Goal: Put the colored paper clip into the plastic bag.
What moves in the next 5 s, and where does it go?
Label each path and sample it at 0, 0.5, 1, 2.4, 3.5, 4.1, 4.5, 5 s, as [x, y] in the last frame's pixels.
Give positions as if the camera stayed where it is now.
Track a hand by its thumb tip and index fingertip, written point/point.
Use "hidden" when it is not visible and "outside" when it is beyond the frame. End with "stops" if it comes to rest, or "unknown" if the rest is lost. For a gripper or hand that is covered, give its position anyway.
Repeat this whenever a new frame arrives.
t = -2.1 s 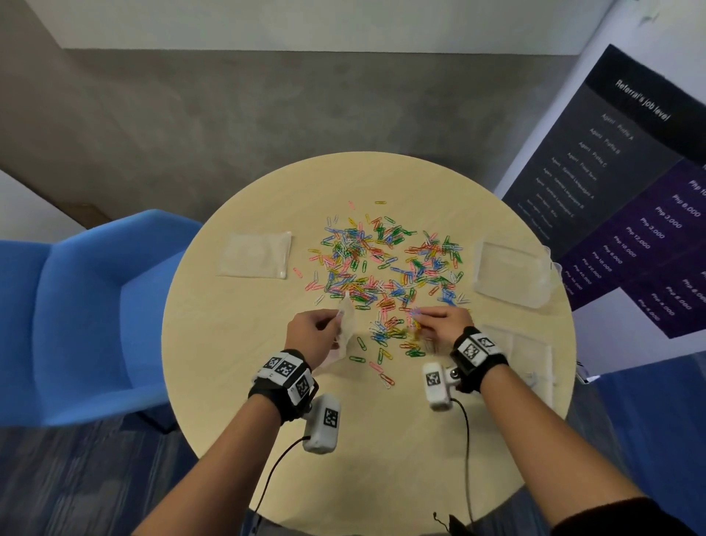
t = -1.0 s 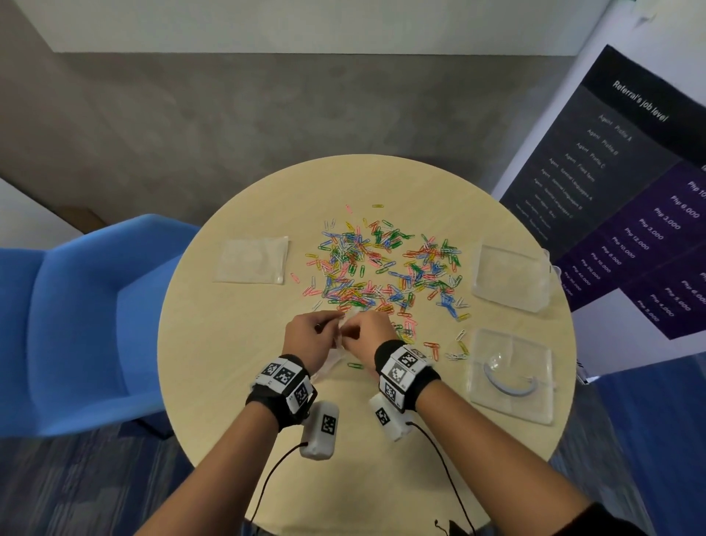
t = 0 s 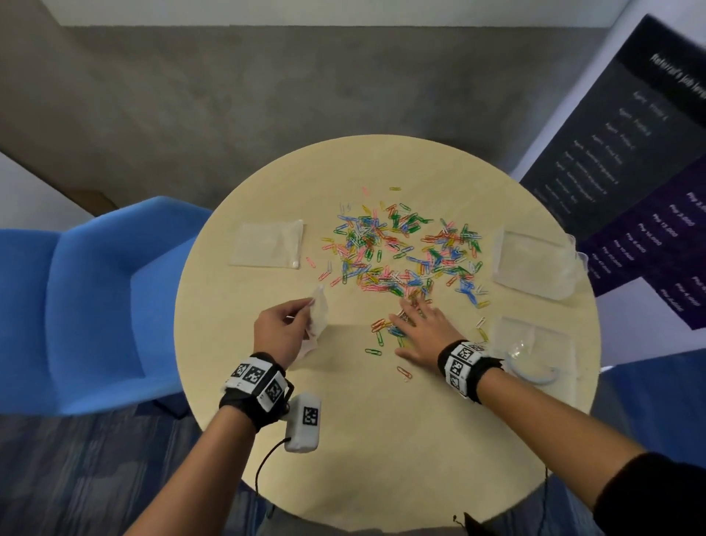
small clear plastic bag: [316, 319] [341, 321] [356, 334] [340, 323] [357, 332] [356, 336] [350, 321] [352, 323]
bunch of colored paper clips: hidden [412, 308] [361, 309] hidden hidden hidden hidden hidden
bunch of colored paper clips: hidden hidden hidden [384, 318] [364, 313] hidden hidden hidden
left hand: [306, 309]/[314, 302] [333, 309]/[339, 304] [349, 308]/[359, 301] [326, 307]/[332, 300] [353, 304]/[360, 301] [358, 303]/[362, 299] [338, 299]/[343, 293] [340, 305]/[346, 299]
right hand: [396, 349]/[392, 313] [419, 305]/[417, 301] [361, 301]/[360, 299] [401, 322]/[392, 318] [365, 310]/[361, 309] [364, 308]/[360, 309] [430, 307]/[427, 293] [412, 340]/[442, 323]

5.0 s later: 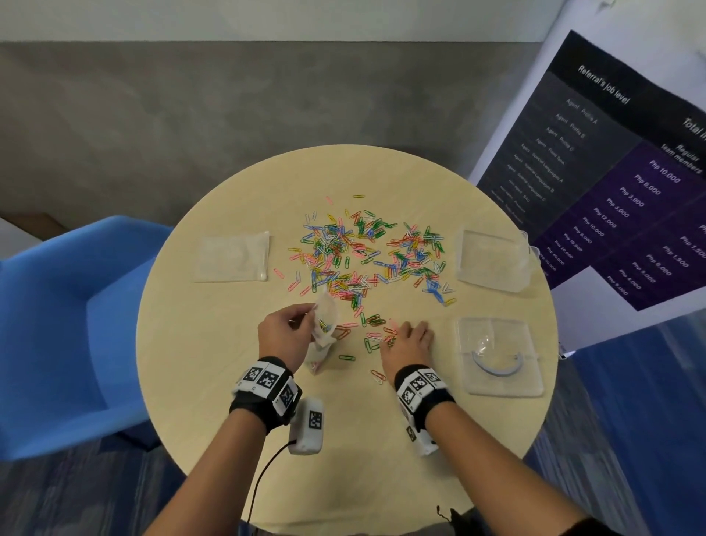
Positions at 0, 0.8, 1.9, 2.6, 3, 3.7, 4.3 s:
small clear plastic bag: [322, 330] [317, 335] [313, 335] [304, 337] [303, 340] [316, 333] [309, 349]
bunch of colored paper clips: hidden hidden [362, 348] [362, 348] [351, 339] [345, 296] [313, 313]
left hand: [309, 313]/[315, 307] [303, 322]/[310, 315] [301, 315]/[307, 309] [289, 318]/[295, 314] [287, 324]/[294, 318] [309, 314]/[313, 310] [308, 312]/[313, 307]
right hand: [384, 342]/[411, 323] [380, 335]/[376, 338] [358, 293]/[349, 290] [369, 393]/[390, 323] [348, 348]/[349, 327] [344, 298]/[339, 294] [316, 319]/[312, 311]

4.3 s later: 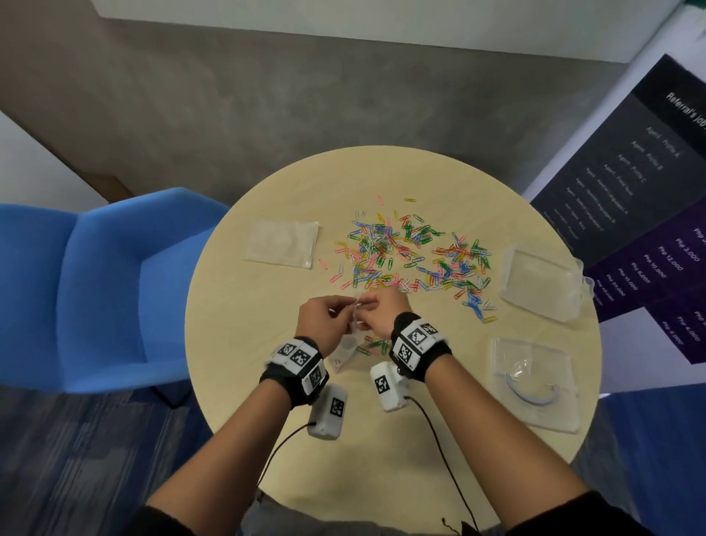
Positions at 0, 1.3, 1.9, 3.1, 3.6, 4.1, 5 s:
small clear plastic bag: [346, 343] [327, 329] [325, 332] [360, 335] [337, 330] [324, 334] [325, 336]
left hand: [351, 306]/[356, 303] [310, 315]/[317, 309] [306, 319]/[313, 313] [356, 312]/[363, 310] [325, 311]/[331, 306] [308, 319]/[313, 313] [309, 321]/[315, 314]
right hand: [357, 314]/[353, 306] [395, 399]/[427, 345] [377, 340]/[387, 321] [362, 318]/[362, 320] [401, 302]/[400, 291] [349, 366]/[350, 326] [375, 344]/[375, 336]

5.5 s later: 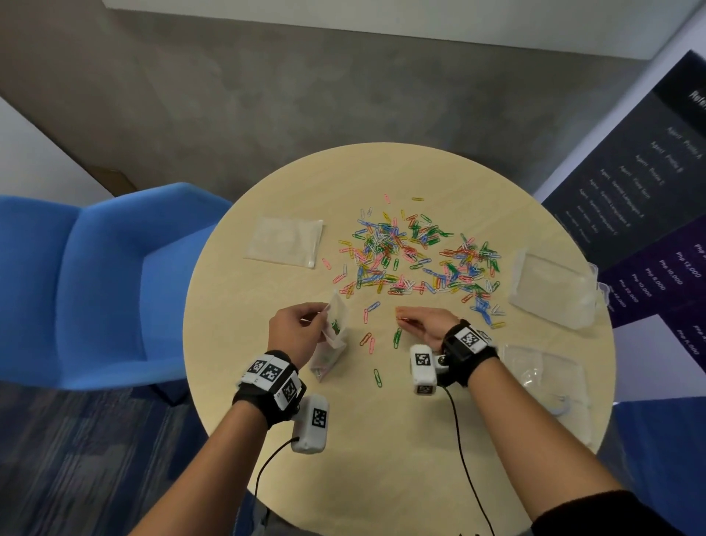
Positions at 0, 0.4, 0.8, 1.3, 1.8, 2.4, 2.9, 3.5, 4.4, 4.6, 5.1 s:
small clear plastic bag: [332, 336] [348, 338] [332, 339] [295, 329] [308, 331] [318, 328] [344, 330] [337, 334] [314, 333] [311, 334] [317, 334]
bunch of colored paper clips: [399, 317] [354, 314] hidden hidden hidden hidden hidden hidden hidden hidden hidden
bunch of colored paper clips: hidden hidden hidden hidden hidden [395, 296] [355, 304] hidden hidden hidden hidden
left hand: [322, 313]/[329, 307] [347, 307]/[351, 304] [323, 306]/[329, 301] [273, 311]/[281, 303] [297, 312]/[304, 305] [312, 306]/[316, 300] [342, 300]/[347, 296] [330, 309]/[337, 302] [299, 317]/[304, 310] [294, 317]/[299, 311] [306, 317]/[312, 310]
right hand: [399, 312]/[397, 311] [354, 317]/[355, 315] [339, 308]/[332, 301] [335, 282]/[323, 265] [374, 307]/[372, 277] [396, 290]/[395, 286] [356, 300]/[353, 296] [341, 308]/[340, 304] [367, 325]/[394, 280] [371, 324]/[384, 296] [403, 298]/[407, 301]

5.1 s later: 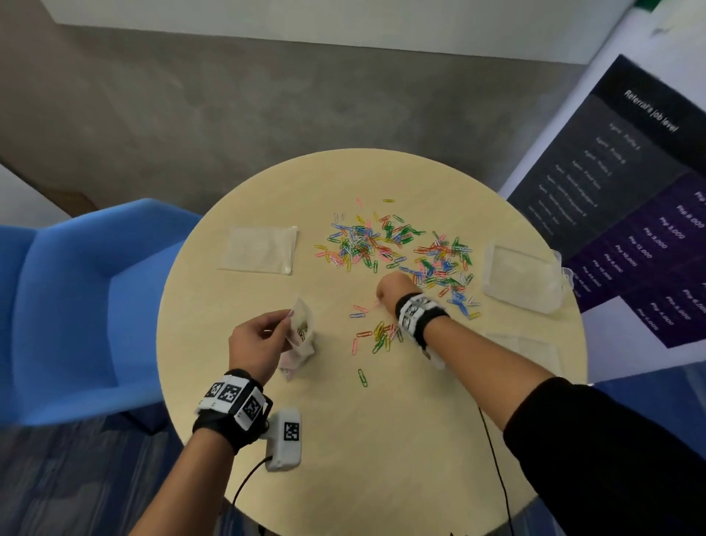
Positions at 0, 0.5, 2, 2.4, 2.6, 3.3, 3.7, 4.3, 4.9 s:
small clear plastic bag: [298, 338] [326, 329] [314, 336] [323, 335] [324, 336] [337, 339] [328, 334] [316, 333] [344, 329]
bunch of colored paper clips: hidden hidden hidden hidden hidden hidden [392, 345] [377, 330] hidden
left hand: [285, 321]/[291, 314] [321, 309]/[326, 305] [301, 325]/[307, 317] [312, 324]/[318, 317] [313, 327]/[319, 321] [334, 317]/[341, 312] [317, 315]/[325, 309] [303, 312]/[312, 307] [338, 310]/[345, 308]
right hand: [382, 296]/[385, 299] [337, 312]/[334, 306] [378, 335]/[379, 307] [395, 335]/[385, 330] [391, 318]/[388, 319] [347, 319]/[334, 319] [386, 370]/[413, 330] [371, 329]/[379, 313] [406, 318]/[412, 319]

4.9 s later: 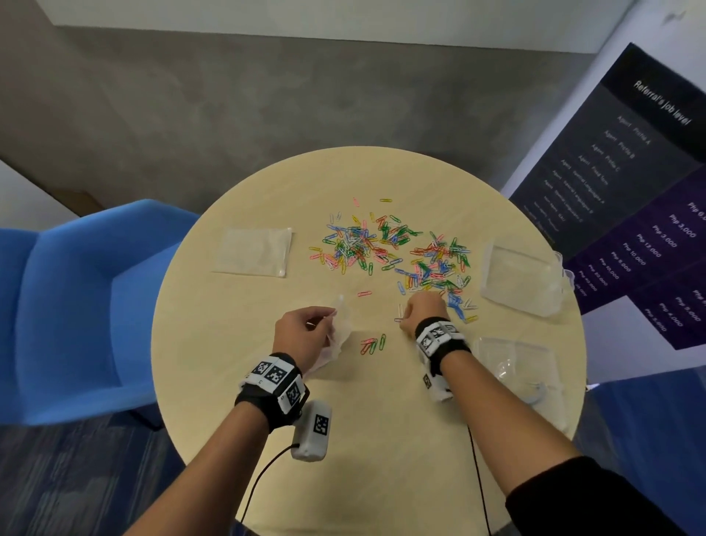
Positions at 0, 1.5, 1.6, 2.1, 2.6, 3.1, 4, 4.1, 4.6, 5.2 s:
small clear plastic bag: [334, 335] [357, 320] [359, 321] [358, 331] [353, 335] [349, 326] [343, 328] [343, 328] [349, 336] [350, 328]
bunch of colored paper clips: [439, 261] [424, 279] [426, 276] [365, 303] [362, 306] hidden hidden hidden hidden hidden
bunch of colored paper clips: hidden hidden hidden [459, 306] [459, 306] [446, 306] [429, 305] [431, 305] [375, 303] hidden
left hand: [328, 316]/[336, 313] [348, 301]/[355, 296] [349, 303]/[356, 298] [353, 304]/[358, 301] [351, 308]/[359, 302] [335, 306]/[343, 300] [330, 315]/[335, 309] [334, 313]/[340, 311] [348, 309]/[351, 313] [344, 297]/[347, 299]
right hand: [400, 322]/[407, 322] [429, 278]/[429, 273] [424, 276]/[427, 272] [366, 301]/[362, 300] [360, 316]/[355, 309] [431, 261]/[423, 253] [434, 309]/[430, 304] [433, 310]/[432, 305] [379, 297]/[374, 294] [391, 280]/[384, 275]

